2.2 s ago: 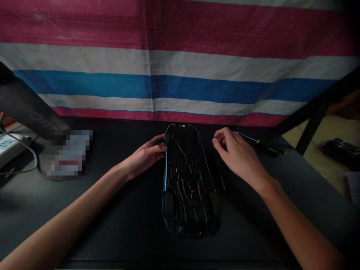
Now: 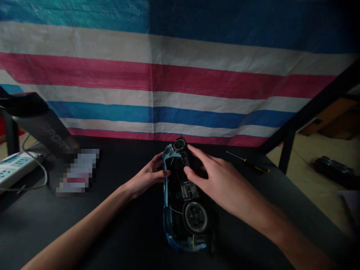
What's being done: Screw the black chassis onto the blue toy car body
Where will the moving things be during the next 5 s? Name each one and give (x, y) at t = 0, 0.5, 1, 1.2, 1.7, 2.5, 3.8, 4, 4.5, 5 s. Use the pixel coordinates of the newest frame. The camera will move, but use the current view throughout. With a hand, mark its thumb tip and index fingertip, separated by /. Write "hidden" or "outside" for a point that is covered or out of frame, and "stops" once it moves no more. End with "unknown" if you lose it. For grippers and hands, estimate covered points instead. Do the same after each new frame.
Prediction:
black toy car chassis: (192, 194) (227, 196) (219, 190) (219, 194) (220, 194) (219, 193) stops
right hand: (187, 168)/(187, 147) (235, 173)/(230, 169) (228, 172)/(222, 169) (228, 175)/(223, 171) (229, 173)/(223, 170) stops

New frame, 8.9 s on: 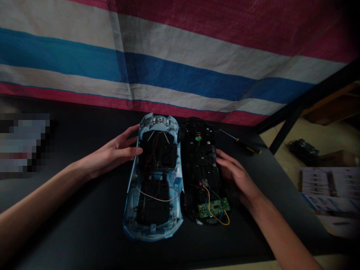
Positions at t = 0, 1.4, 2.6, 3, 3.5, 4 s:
black toy car chassis: (202, 171) (221, 173) (225, 197) (170, 196) (153, 188) (155, 185)
left hand: (141, 149)/(145, 126) (139, 150)/(143, 126) (137, 152)/(142, 126) (137, 152)/(142, 126) (136, 155)/(142, 127) (136, 150)/(143, 128)
right hand: (215, 157)/(210, 149) (232, 161)/(216, 164) (251, 163)/(216, 152) (150, 160)/(178, 120) (126, 157)/(160, 132) (151, 148)/(163, 137)

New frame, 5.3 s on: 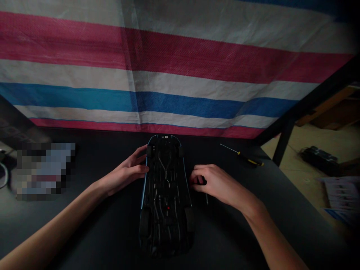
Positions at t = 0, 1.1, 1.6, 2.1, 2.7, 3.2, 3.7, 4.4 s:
black-handled screwdriver: (206, 195) (206, 195) (206, 195) (206, 195) (206, 195) (206, 195) (201, 175) (205, 165)
right hand: (192, 189)/(192, 188) (184, 180)/(184, 180) (183, 176)/(184, 173) (183, 177)/(184, 173) (182, 178)/(186, 172) (197, 158)/(197, 159) (198, 160)/(199, 162) (215, 155)/(214, 154)

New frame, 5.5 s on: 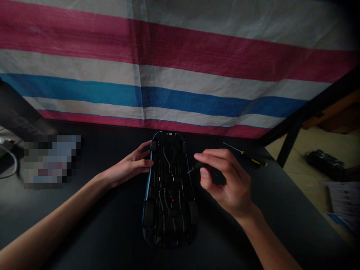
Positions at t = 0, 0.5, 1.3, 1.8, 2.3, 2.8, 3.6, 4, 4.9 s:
black-handled screwdriver: (201, 165) (207, 166) (209, 170) (206, 170) (205, 167) (206, 169) (206, 168) (206, 167) (207, 166)
right hand: (201, 169)/(196, 159) (209, 169)/(204, 162) (212, 170)/(203, 158) (207, 170)/(201, 162) (215, 168)/(203, 161) (210, 168)/(201, 159) (206, 166)/(202, 160) (206, 165)/(202, 157) (208, 165)/(202, 157)

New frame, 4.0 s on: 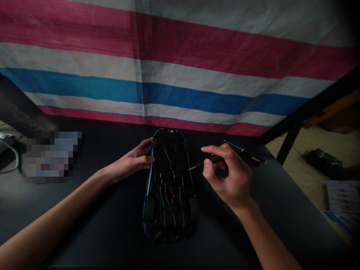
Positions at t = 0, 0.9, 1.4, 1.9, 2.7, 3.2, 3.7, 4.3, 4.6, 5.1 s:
black-handled screwdriver: (207, 162) (208, 161) (207, 161) (209, 162) (211, 155) (238, 153) (223, 172) (228, 172) (224, 174) (219, 171)
right hand: (206, 161)/(203, 153) (209, 161)/(203, 153) (207, 160)/(205, 153) (206, 160)/(205, 155) (205, 149)/(204, 149) (231, 155)/(227, 158) (217, 171)/(214, 172) (219, 170)/(219, 171) (215, 174)/(215, 174) (215, 172)/(213, 172)

